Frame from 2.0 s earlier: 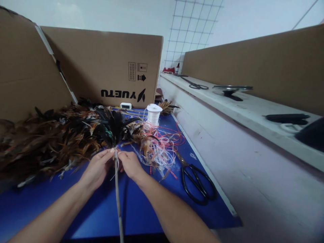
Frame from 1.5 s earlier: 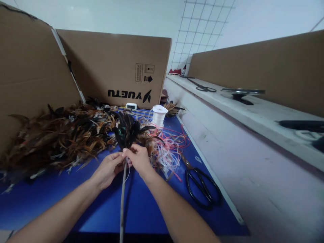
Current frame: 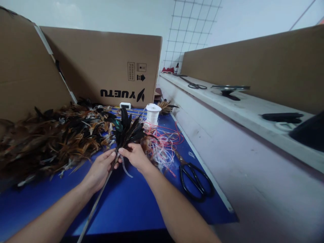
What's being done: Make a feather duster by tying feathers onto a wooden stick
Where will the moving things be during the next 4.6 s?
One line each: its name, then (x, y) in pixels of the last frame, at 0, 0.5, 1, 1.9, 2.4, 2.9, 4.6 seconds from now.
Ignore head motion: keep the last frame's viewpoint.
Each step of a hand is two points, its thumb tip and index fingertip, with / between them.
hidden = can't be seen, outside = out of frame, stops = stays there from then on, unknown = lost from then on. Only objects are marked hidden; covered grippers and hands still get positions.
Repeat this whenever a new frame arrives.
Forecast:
wooden stick with black feather head: (114, 162) (113, 163) (114, 163) (110, 166) (112, 166) (111, 165) (111, 171)
left hand: (119, 153)/(122, 152) (119, 153)/(121, 156) (119, 154)/(121, 160) (118, 156)/(113, 163) (116, 157)/(115, 165) (114, 154)/(115, 160) (118, 154)/(115, 157)
right hand: (118, 149)/(121, 153) (117, 148)/(119, 152) (117, 148)/(117, 153) (115, 150)/(116, 158) (114, 150)/(113, 161) (118, 148)/(117, 147) (69, 129)/(71, 130)

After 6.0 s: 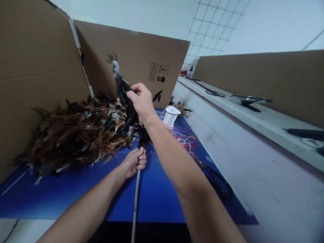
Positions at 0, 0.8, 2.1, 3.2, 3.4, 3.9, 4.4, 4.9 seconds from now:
wooden stick with black feather head: (140, 161) (142, 162) (144, 163) (144, 163) (145, 164) (146, 167) (144, 167) (141, 163)
bunch of black feathers: (127, 100) (169, 140) (178, 137) (178, 139) (175, 140) (163, 141) (160, 134) (153, 132)
left hand: (145, 147)/(144, 152) (147, 149)/(147, 155) (148, 150)/(149, 156) (148, 150)/(148, 157) (149, 150)/(150, 158) (151, 152)/(154, 165) (153, 154)/(148, 162) (149, 149)/(141, 160)
right hand: (125, 90)/(130, 89) (170, 143)/(165, 139) (178, 143)/(172, 148) (175, 146)/(171, 150) (170, 150)/(168, 152) (158, 150)/(159, 152) (151, 150)/(153, 152) (148, 154)/(148, 158)

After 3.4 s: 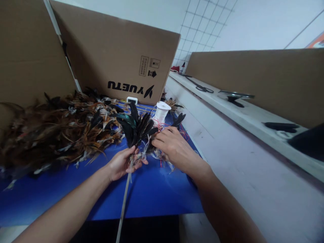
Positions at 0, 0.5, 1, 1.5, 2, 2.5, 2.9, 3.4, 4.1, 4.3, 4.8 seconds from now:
bunch of black feathers: (161, 135) (151, 137) (148, 130) (140, 127) (142, 129) (148, 131) (146, 126) (146, 126) (146, 129) stops
left hand: (137, 147)/(137, 154) (139, 148)/(141, 161) (140, 151)/(136, 159) (135, 145)/(128, 156) (138, 155)/(128, 162) (144, 152)/(140, 157) (138, 148)/(134, 154) (136, 146)/(139, 152) (140, 150)/(136, 158) (139, 148)/(136, 158) (139, 148)/(138, 156)
right hand: (156, 145)/(154, 148) (145, 146)/(146, 148) (138, 147)/(140, 149) (134, 150)/(135, 155) (131, 141)/(127, 151) (136, 138)/(132, 146) (139, 144)/(136, 145) (141, 141)/(141, 147) (137, 144)/(139, 148) (138, 145)/(140, 148) (137, 146)/(139, 146)

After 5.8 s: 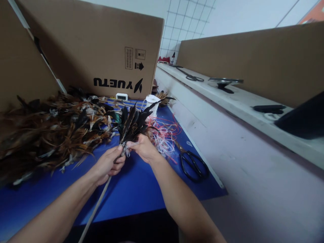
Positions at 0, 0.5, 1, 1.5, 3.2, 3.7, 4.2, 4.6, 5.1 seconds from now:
wooden stick with black feather head: (119, 156) (121, 157) (121, 156) (120, 157) (121, 160) (120, 162) (120, 163) (123, 162) (125, 159)
left hand: (125, 147)/(127, 153) (126, 149)/(124, 158) (124, 148)/(131, 152) (124, 148)/(128, 153) (129, 150)/(124, 157) (130, 151)/(125, 158) (129, 151)/(122, 159) (128, 150)/(125, 159) (128, 150)/(130, 158)
right hand: (124, 144)/(129, 139) (127, 146)/(124, 144) (126, 145)/(129, 145) (125, 147)/(126, 146) (123, 143)/(127, 147) (123, 144)/(128, 146) (123, 143)/(125, 146) (122, 143)/(126, 146) (124, 142)/(129, 149)

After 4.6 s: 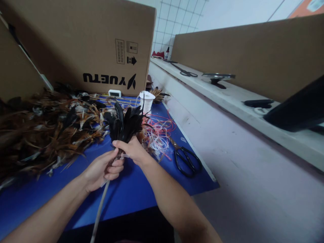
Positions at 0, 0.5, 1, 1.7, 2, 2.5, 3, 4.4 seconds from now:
wooden stick with black feather head: (114, 162) (117, 158) (117, 158) (116, 157) (115, 156) (114, 159) (111, 159) (106, 158)
bunch of black feathers: (126, 124) (127, 122) (127, 124) (126, 124) (123, 124) (121, 124) (120, 125) (113, 122)
left hand: (120, 149)/(117, 159) (120, 149)/(122, 157) (118, 147)/(124, 160) (118, 146)/(120, 156) (118, 145)/(118, 155) (118, 148)/(120, 155) (117, 145)/(115, 155) (112, 142)/(113, 150)
right hand: (114, 142)/(118, 145) (115, 141)/(121, 148) (117, 139)/(121, 150) (117, 138)/(118, 150) (117, 137)/(112, 151) (115, 138)/(108, 153) (117, 139)/(116, 153) (129, 145)/(130, 146)

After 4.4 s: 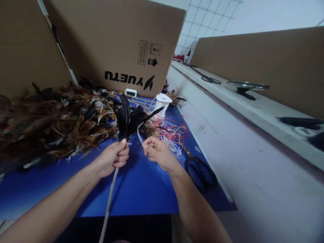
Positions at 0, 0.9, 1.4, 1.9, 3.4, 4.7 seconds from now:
wooden stick with black feather head: (120, 155) (124, 158) (128, 162) (129, 167) (126, 160) (126, 160)
bunch of black feathers: (131, 121) (138, 124) (146, 130) (149, 124) (144, 125) (143, 128)
white tying string: (140, 135) (137, 150) (137, 152) hidden (137, 147) (135, 149)
left hand: (128, 140)/(128, 148) (131, 144)/(128, 153) (137, 151)/(132, 159) (141, 156)/(134, 165) (133, 148)/(133, 155) (135, 148)/(132, 156)
right hand: (143, 146)/(144, 148) (140, 151)/(139, 154) (139, 152)/(138, 153) (128, 145)/(129, 147) (139, 151)/(139, 159) (139, 151)/(136, 152)

